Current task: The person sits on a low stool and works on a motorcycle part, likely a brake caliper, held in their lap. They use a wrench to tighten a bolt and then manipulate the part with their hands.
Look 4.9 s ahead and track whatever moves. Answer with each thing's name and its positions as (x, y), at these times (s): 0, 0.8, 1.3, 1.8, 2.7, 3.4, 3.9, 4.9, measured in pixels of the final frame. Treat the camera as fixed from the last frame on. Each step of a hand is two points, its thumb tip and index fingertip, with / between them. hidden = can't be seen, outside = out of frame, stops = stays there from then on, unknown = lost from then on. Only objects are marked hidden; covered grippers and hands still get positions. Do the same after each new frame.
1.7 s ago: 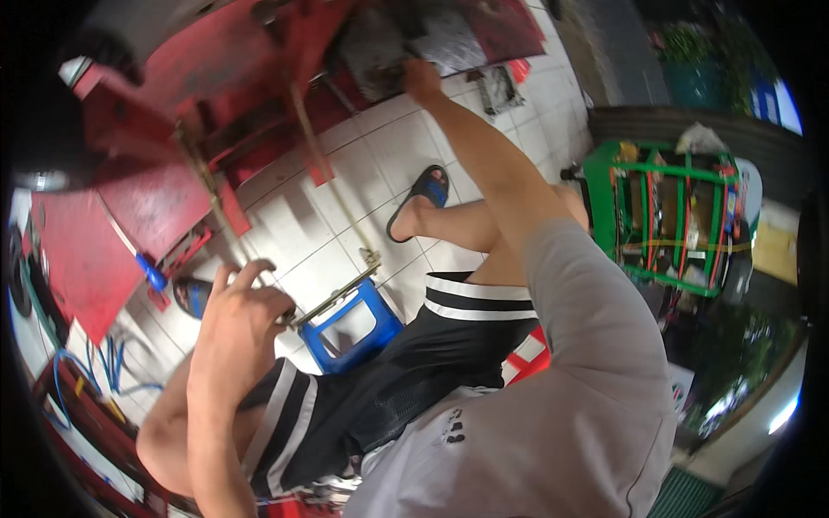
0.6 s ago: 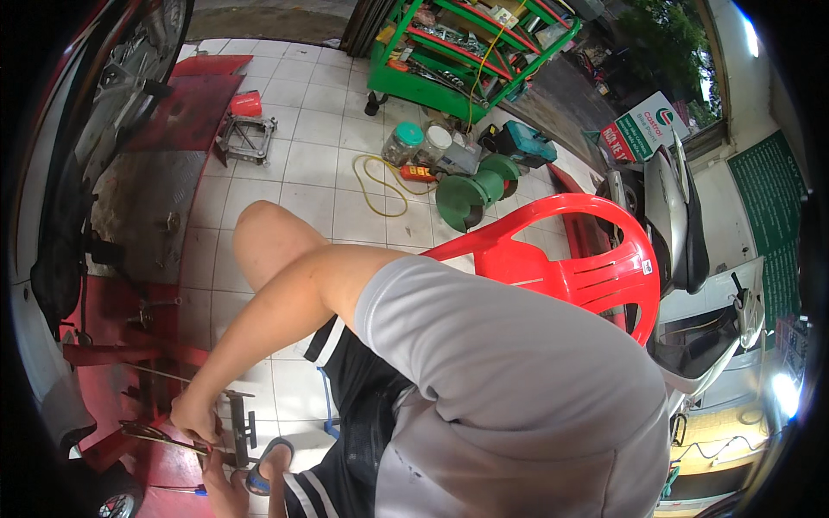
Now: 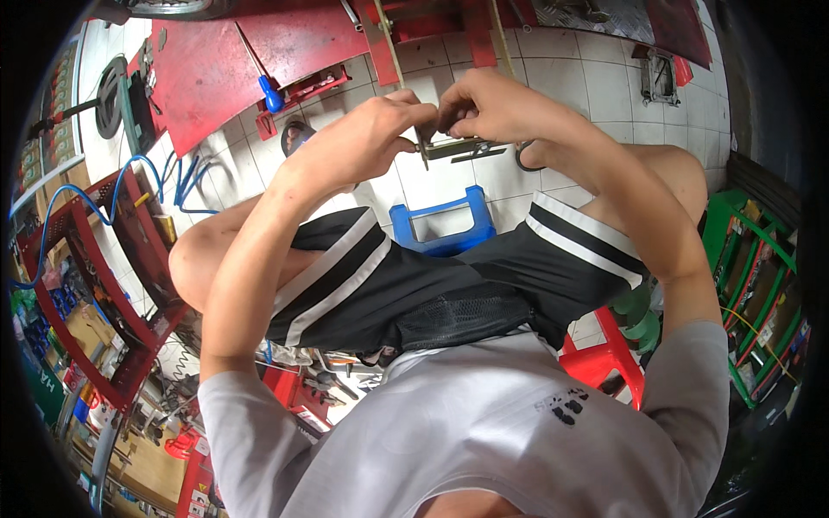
left hand: (413, 147)/(436, 128) (407, 137)/(431, 112) (412, 137)/(433, 107) (424, 145)/(430, 152) (423, 144)/(423, 141) stops
right hand: (457, 132)/(443, 125) (443, 139)/(435, 132) (445, 143)/(437, 134) (443, 141)/(443, 134) (444, 138)/(438, 133) (443, 133)/(438, 126) (441, 138)/(439, 130) (439, 131)/(440, 126)

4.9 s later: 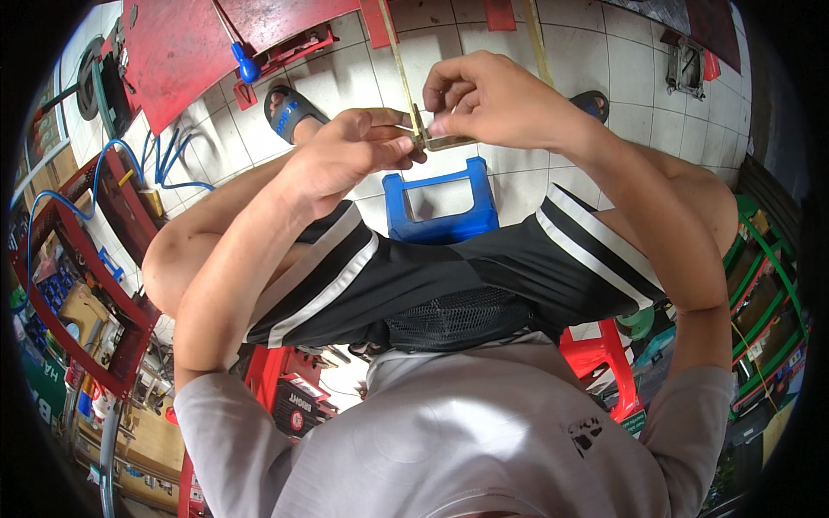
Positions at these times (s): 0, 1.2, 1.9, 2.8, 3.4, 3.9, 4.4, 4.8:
left hand: (418, 143)/(421, 131) (413, 139)/(427, 132) (415, 140)/(427, 136) (417, 137)/(417, 137) (408, 138)/(400, 142) (407, 142)/(403, 136) (410, 146)/(412, 136) (410, 140)/(410, 137)

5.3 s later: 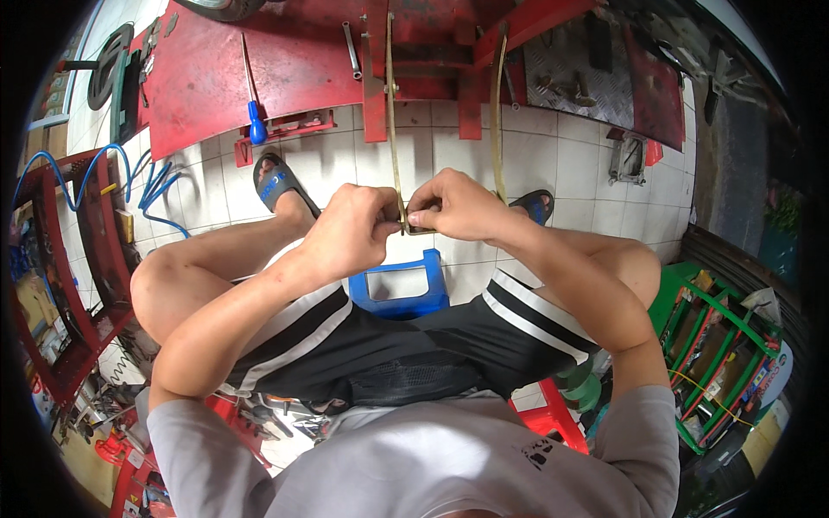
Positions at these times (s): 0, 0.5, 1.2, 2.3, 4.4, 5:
metal bracket with two long brass-coloured arms: (429, 229) (427, 226) (434, 223) (451, 220) outside (443, 209)
left hand: (388, 224)/(391, 218) (389, 222)/(390, 215) (394, 225)/(388, 207) (403, 198)/(409, 219) unknown
right hand: (413, 221)/(409, 217) (419, 217)/(415, 210) (417, 199)/(416, 197) (642, 68)/(634, 82) unknown

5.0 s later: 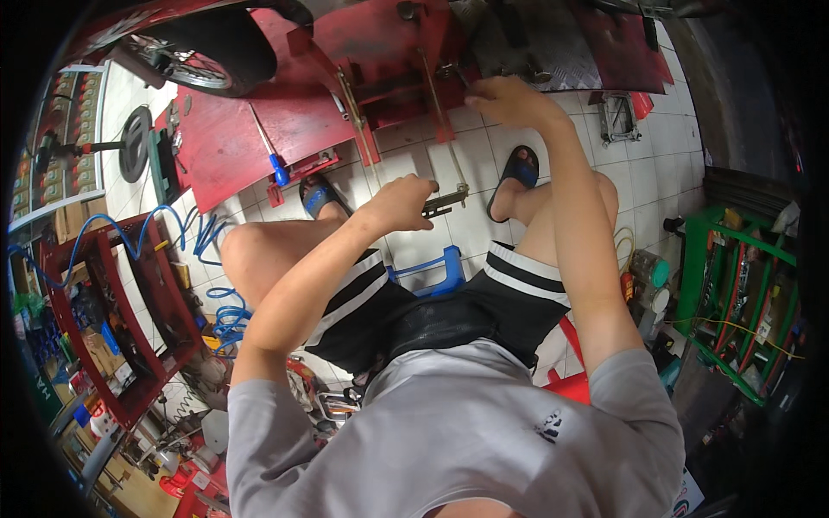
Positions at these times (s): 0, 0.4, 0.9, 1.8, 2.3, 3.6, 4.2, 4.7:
metal bracket with two long brass-coloured arms: (434, 203) (437, 206) (428, 207) (428, 207) (428, 206) (440, 203) (444, 216) (418, 221)
threaded clamp screw with knob: (505, 78) (505, 78) (505, 78) (505, 78) (505, 78) (505, 78) (504, 73) (490, 140)
left hand: (431, 224)/(433, 188) (460, 228)/(439, 213) (449, 196)/(428, 206) (462, 173)/(433, 213) (460, 166)/(437, 202) (479, 192)/(451, 209) (479, 194)/(462, 213) (445, 208)/(440, 213)
right hand: (469, 101)/(475, 96) (479, 84)/(484, 83) (485, 72)/(492, 74) (479, 70)/(489, 81) (477, 70)/(487, 81) (528, 68)/(525, 89) (500, 75)/(497, 66) (492, 137)/(492, 129)

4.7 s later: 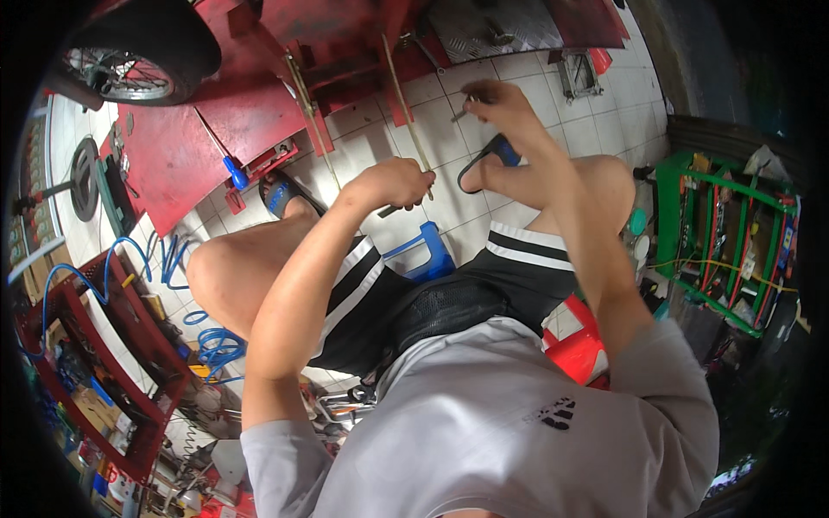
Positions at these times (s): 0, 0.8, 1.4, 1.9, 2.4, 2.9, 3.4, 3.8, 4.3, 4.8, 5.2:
threaded clamp screw with knob: (465, 109) (441, 184) (443, 184) (451, 185) stops
left hand: (425, 186)/(419, 192) (415, 199)/(406, 191) (417, 202)/(409, 182) (421, 200)/(411, 180) (452, 169)/(455, 144) (444, 185)/(450, 166) (447, 184)/(449, 173) (450, 183)/(451, 176) (449, 185)/(449, 176) (454, 176)/(456, 161) (434, 116)/(413, 108)
right hand: (467, 106)/(464, 97) (442, 182)/(443, 174) (451, 184)/(449, 170) (459, 163)/(459, 186) (459, 161)/(461, 188) (463, 169)/(456, 174) (462, 174)/(460, 161) (464, 181)/(467, 148) stops

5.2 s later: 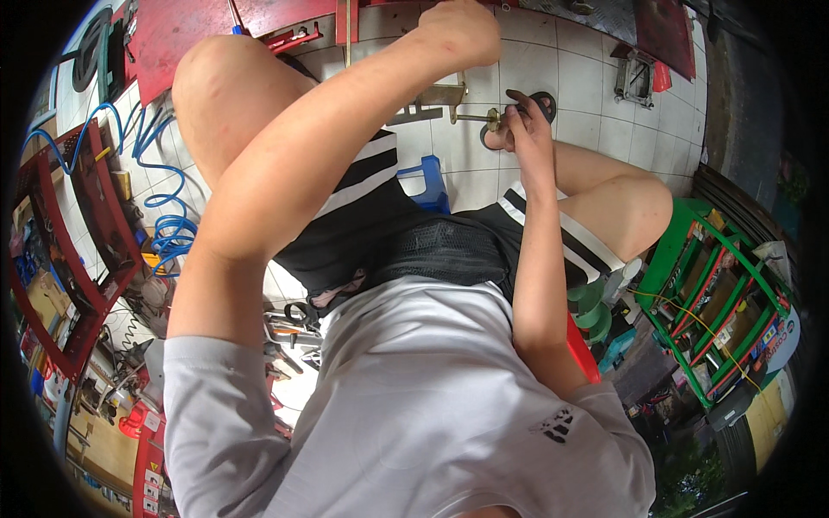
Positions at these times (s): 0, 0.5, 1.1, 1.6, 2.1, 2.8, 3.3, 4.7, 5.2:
left hand: (486, 39)/(464, 24) (473, 83)/(449, 75) (448, 96)/(440, 79) (447, 88)/(443, 80) stops
right hand: (498, 113)/(507, 90) (498, 117)/(509, 90) (504, 110)/(508, 91) (536, 105)/(509, 97) (494, 123)/(494, 96) (489, 120)/(499, 86) (495, 117)/(499, 91) (489, 121)/(498, 87) (484, 118)/(495, 86)

